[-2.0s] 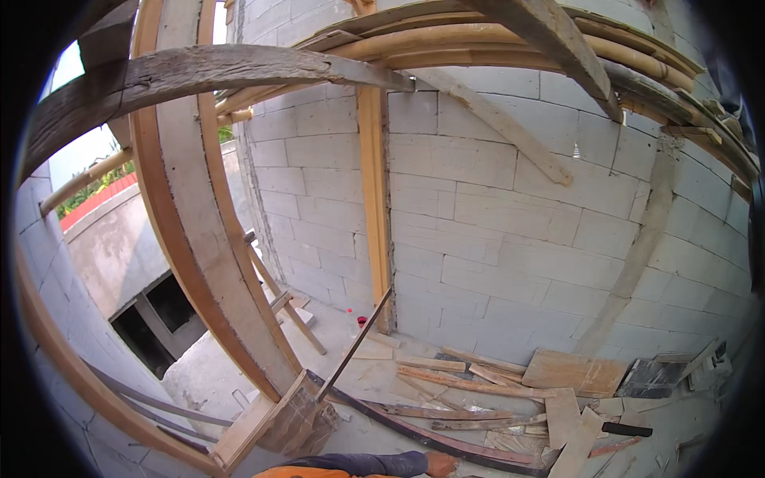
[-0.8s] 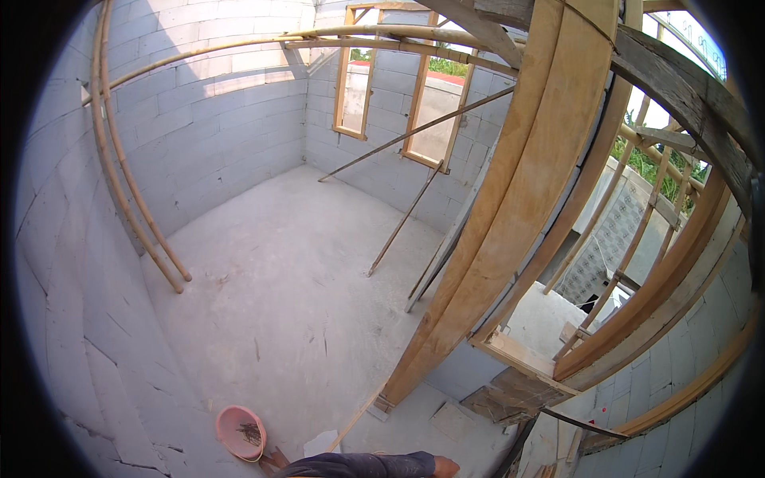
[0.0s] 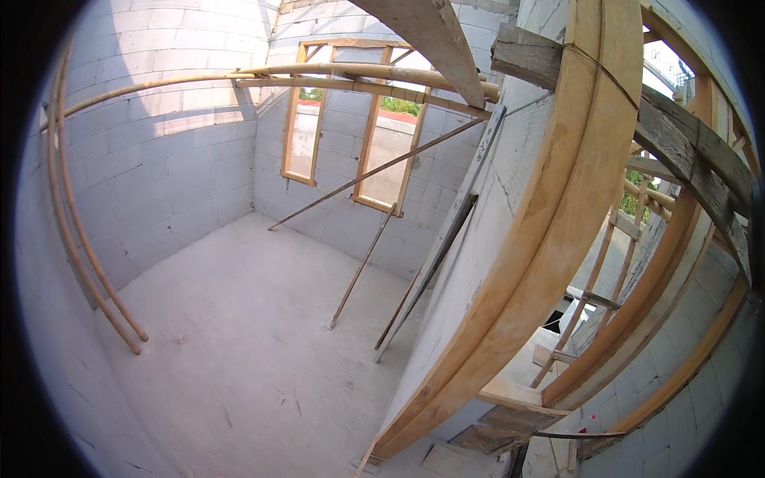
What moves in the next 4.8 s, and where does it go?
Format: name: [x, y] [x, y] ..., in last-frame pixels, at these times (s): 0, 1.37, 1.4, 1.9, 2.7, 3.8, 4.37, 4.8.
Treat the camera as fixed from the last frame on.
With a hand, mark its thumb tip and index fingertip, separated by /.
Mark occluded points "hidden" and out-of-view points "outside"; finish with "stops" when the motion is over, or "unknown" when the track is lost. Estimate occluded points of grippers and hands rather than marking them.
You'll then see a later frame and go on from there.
clear plastic cup of nails: hidden outside outside outside hidden hidden hidden [289, 293]
hatchet with wooden handle: hidden hidden hidden hidden hidden [458, 47] [450, 56] [301, 158]
left hand: outside outside outside outside/[216, 476] [190, 375]/[185, 364] [283, 300]/[283, 293] [302, 291]/[306, 288] [293, 288]/[298, 289]
right hand: outside outside outside outside [528, 430]/[523, 427] [370, 142]/[381, 109] [435, 53]/[460, 34] [304, 172]/[331, 156]

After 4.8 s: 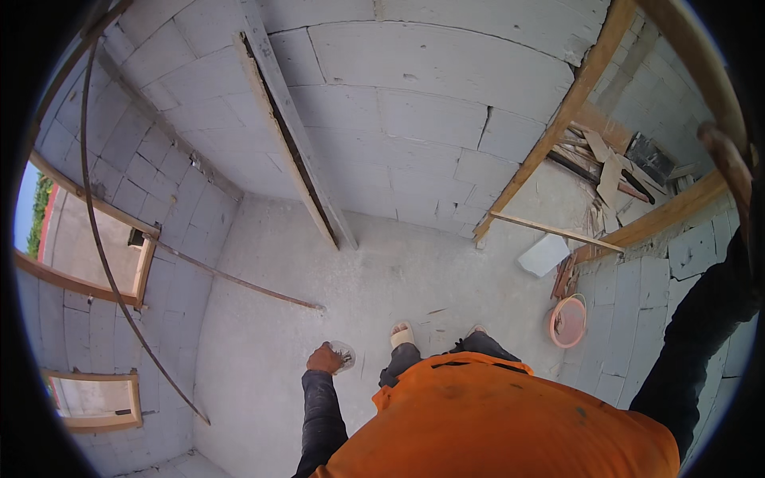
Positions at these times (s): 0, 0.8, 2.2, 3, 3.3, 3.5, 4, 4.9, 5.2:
clear plastic cup of nails: [342, 356] [455, 280] [555, 136] [563, 112] [579, 123] [583, 144] [581, 166] [576, 199] [571, 200]
hatchet with wooden handle: [724, 158] [553, 392] [610, 304] [645, 195] [614, 194] [597, 201] [584, 227] [598, 201] [598, 201]
left hand: [335, 353]/[327, 347] [461, 273]/[454, 263] [557, 132]/[553, 128] [564, 107]/[564, 107] [581, 118]/[580, 119] [585, 140]/[584, 140] [577, 197]/[575, 196] [577, 195]/[575, 194] [573, 199]/[571, 196]
right hand: [703, 165]/[699, 92] [542, 402]/[541, 409] [613, 301]/[611, 311] [644, 190]/[647, 200] [612, 200]/[613, 205] [596, 208]/[594, 210] [583, 233]/[588, 228] [586, 194]/[588, 194] [576, 202]/[576, 203]

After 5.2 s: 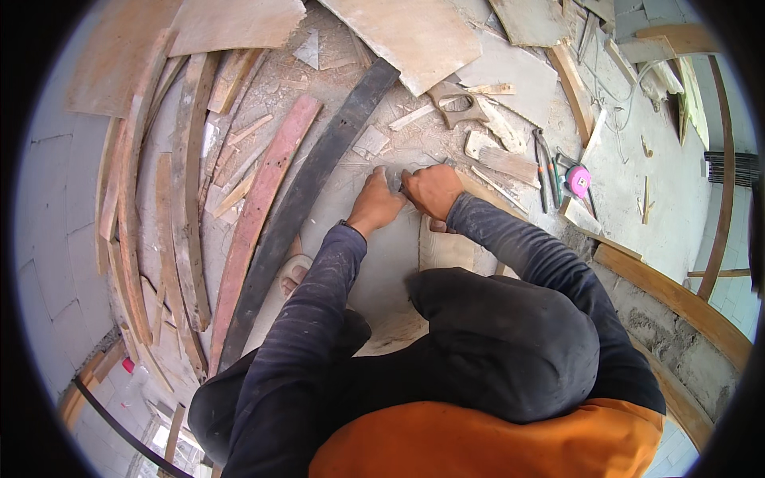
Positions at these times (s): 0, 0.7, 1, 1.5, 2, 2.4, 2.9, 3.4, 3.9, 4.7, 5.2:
clear plastic cup of nails: [393, 182] [382, 179] [386, 177] [383, 171] [393, 177] [393, 177] [440, 177] [548, 235] [556, 230] stops
long black wooden plank: [296, 201] [296, 201] [296, 201] [296, 201] [296, 201] [296, 201] [296, 201] [296, 201] [312, 174] [274, 185] [277, 162]
large rectangular board: [404, 32] [404, 32] [404, 32] [404, 32] [404, 32] [404, 32] [404, 32] [404, 32] [404, 32] outside [452, 1]
small bunch of nails: hidden hidden hidden [404, 170] [402, 160] [372, 159] [332, 129] [292, 101] hidden hidden hidden
left hand: [401, 195]/[379, 170] [391, 192]/[374, 172] [392, 187]/[371, 163] [387, 184]/[368, 160] [373, 144]/[392, 139] [356, 133]/[379, 134] [332, 110]/[348, 107] [318, 96]/[308, 99] [357, 136]/[326, 112] [312, 163]/[283, 131] [311, 147]/[272, 115]
right hand: [414, 190]/[416, 188] [407, 187]/[407, 178] [413, 186]/[416, 176] [408, 177]/[410, 165] [405, 164]/[403, 173] [414, 166]/[428, 145] [460, 183]/[459, 180] [557, 245]/[545, 249] [440, 121]/[450, 78] [464, 44]/[470, 2] [523, 56]/[516, 66]

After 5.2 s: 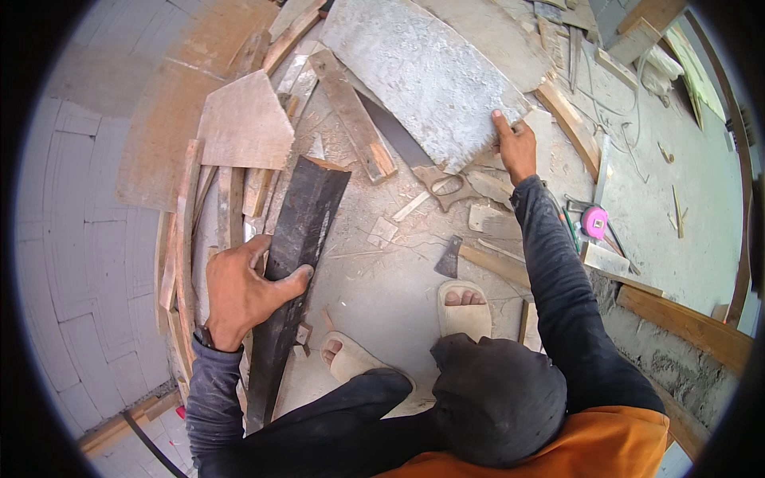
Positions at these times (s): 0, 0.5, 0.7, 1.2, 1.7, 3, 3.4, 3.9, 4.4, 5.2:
long black wooden plank: [288, 275] [269, 274] [268, 274] [255, 269] [255, 268] [294, 281] [300, 286] [268, 416] [301, 311] [268, 300]
large rectangular board: [418, 74] [401, 92] stops
white concrete block: hidden [593, 381] [593, 381] [593, 381] [593, 381] [560, 386] [570, 386] hidden hidden hidden
left hand: [300, 272]/[271, 248] [277, 250]/[247, 224] [280, 249]/[249, 223] [264, 244]/[236, 221] [263, 243]/[236, 218] [309, 257]/[284, 237] [313, 255]/[295, 241] [349, 248]/[327, 235] [332, 243]/[307, 233] [288, 228]/[261, 205]
right hand: [493, 113]/[493, 122] [555, 322]/[559, 328] [540, 353]/[549, 346] [541, 362]/[552, 336] [541, 359]/[554, 337] [552, 388]/[573, 380] [562, 367]/[589, 364] [548, 320]/[569, 293] [578, 352]/[601, 324] [571, 436]/[593, 404]

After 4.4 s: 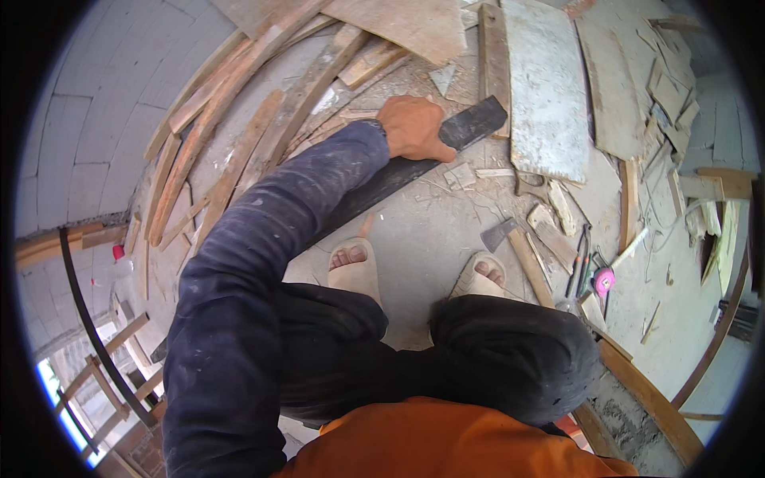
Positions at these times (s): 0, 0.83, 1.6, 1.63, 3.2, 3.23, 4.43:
long black wooden plank: [365, 194] [351, 160] [351, 135] [349, 136] [413, 210] [415, 216] [437, 229]
large rectangular board: [546, 90] [546, 90] [546, 90] [546, 90] [545, 94] [544, 93] [628, 67]
white concrete block: hidden hidden [511, 212] [509, 210] [452, 222] stops
left hand: [447, 156]/[422, 131] [432, 114]/[408, 76] [442, 89]/[414, 61] [439, 86]/[411, 58] [439, 205]/[415, 164] [440, 213]/[417, 173] [534, 93]/[522, 93]
right hand: [524, 384]/[548, 374] [478, 453]/[506, 436] [531, 228]/[585, 173] [513, 216]/[563, 159] [557, 163]/[580, 165] [558, 163]/[581, 164] [642, 201]/[649, 194]

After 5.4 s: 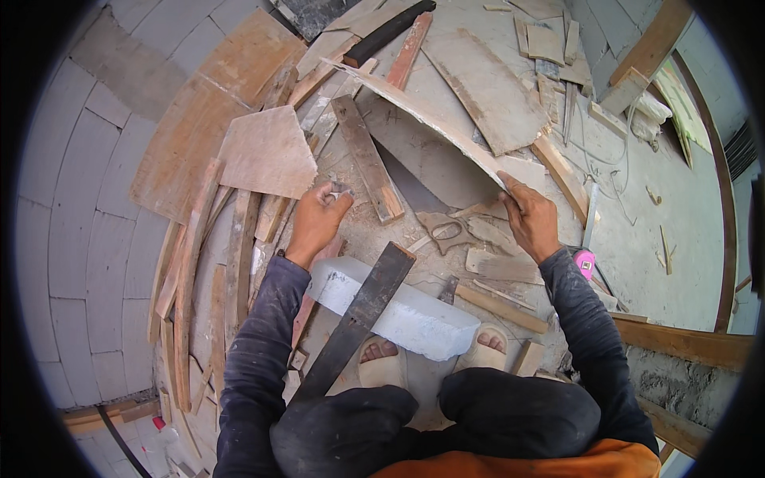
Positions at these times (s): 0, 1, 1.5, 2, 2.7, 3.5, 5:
large rectangular board: [424, 125] [388, 163] [390, 169] [356, 155] [326, 178] [323, 173] [380, 208]
small angular plywood offcut: [268, 153] [268, 153] [255, 157] [233, 223] stops
small bunch of nails: [332, 194] [306, 221] hidden hidden hidden hidden hidden
left hand: [348, 197]/[347, 196] [322, 214]/[318, 220] [247, 197]/[257, 203] [182, 311]/[187, 320] [378, 232]/[376, 205] [427, 235]/[420, 210] [371, 352]/[340, 314]
right hand: [505, 199]/[501, 176] [482, 217]/[483, 198] [494, 223]/[496, 205] [439, 189]/[439, 168] [416, 234]/[405, 212] [465, 263]/[459, 237] [465, 283]/[457, 249]

